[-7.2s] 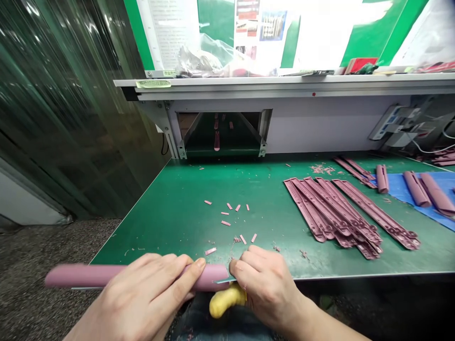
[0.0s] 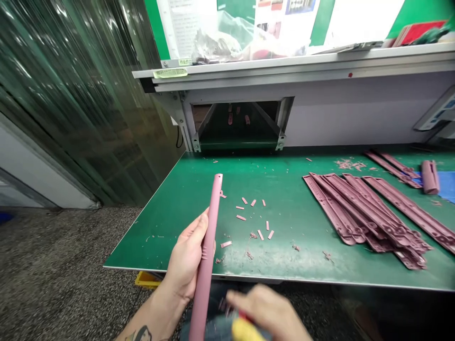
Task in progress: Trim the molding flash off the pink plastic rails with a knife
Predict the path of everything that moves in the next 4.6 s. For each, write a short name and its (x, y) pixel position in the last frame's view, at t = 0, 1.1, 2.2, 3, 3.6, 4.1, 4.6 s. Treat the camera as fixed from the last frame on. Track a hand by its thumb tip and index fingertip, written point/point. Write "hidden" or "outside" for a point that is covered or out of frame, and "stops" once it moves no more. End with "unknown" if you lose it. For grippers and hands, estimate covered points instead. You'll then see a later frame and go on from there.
red-handled trimming knife: hidden (267, 207) hidden (251, 223) (250, 228) (243, 295) (247, 291)
pink plastic rail: (208, 251) (222, 259) (203, 248) (229, 272) (227, 274) (183, 238) (176, 272)
left hand: (208, 213)/(213, 207) (232, 253)/(233, 241) (209, 206)/(210, 196) (227, 258)/(231, 238) (231, 262)/(231, 241) (169, 215)/(173, 197) (181, 282)/(175, 230)

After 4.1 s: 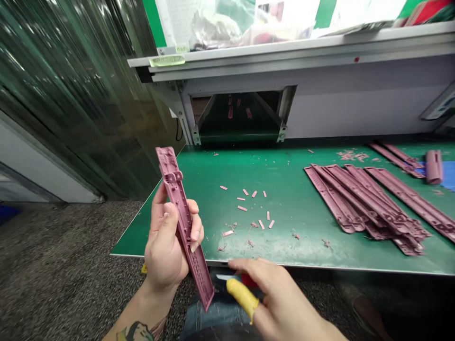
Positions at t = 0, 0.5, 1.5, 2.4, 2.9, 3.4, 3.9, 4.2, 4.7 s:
red-handled trimming knife: (243, 279) (247, 278) (260, 284) (242, 268) (241, 254) (239, 267) (291, 266) (229, 295) (241, 289)
pink plastic rail: (185, 225) (178, 252) (189, 257) (145, 254) (196, 282) (180, 222) (213, 259) (197, 237) (204, 238)
left hand: (170, 204)/(174, 186) (184, 261)/(176, 215) (199, 283)/(226, 276) (185, 274)/(222, 254) (212, 283)/(229, 246) (190, 264)/(224, 264) (189, 272)/(217, 248) (195, 220)/(205, 230) (201, 209)/(207, 215)
right hand: (237, 288)/(226, 268) (227, 282)/(220, 281) (226, 321)/(234, 301) (234, 269)/(249, 279) (238, 249)/(248, 263) (235, 279)/(246, 268) (284, 239)/(267, 253) (227, 319)/(227, 296) (205, 333)/(228, 312)

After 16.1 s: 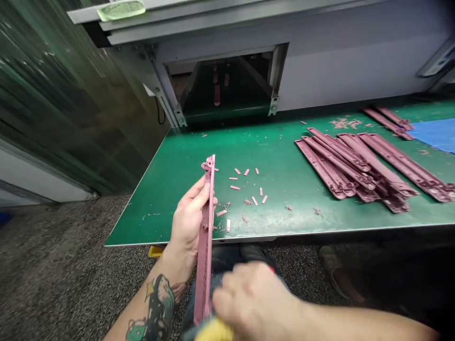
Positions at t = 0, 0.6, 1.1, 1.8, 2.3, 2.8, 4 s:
red-handled trimming knife: (238, 298) (243, 183) (237, 225) (224, 251) (228, 237) (260, 253) (248, 237)
pink plastic rail: (206, 232) (217, 242) (217, 248) (104, 205) (81, 218) (181, 209) (146, 261)
left hand: (210, 185)/(209, 175) (221, 217)/(226, 203) (220, 220)/(224, 207) (112, 225)/(145, 180) (93, 257)/(152, 187) (179, 211)/(127, 181) (195, 254)/(212, 227)
right hand: (204, 319)/(228, 307) (223, 216)/(237, 191) (226, 230)/(247, 235) (231, 258)/(224, 254) (233, 235)/(230, 239) (220, 272)/(227, 259) (240, 241)/(254, 243)

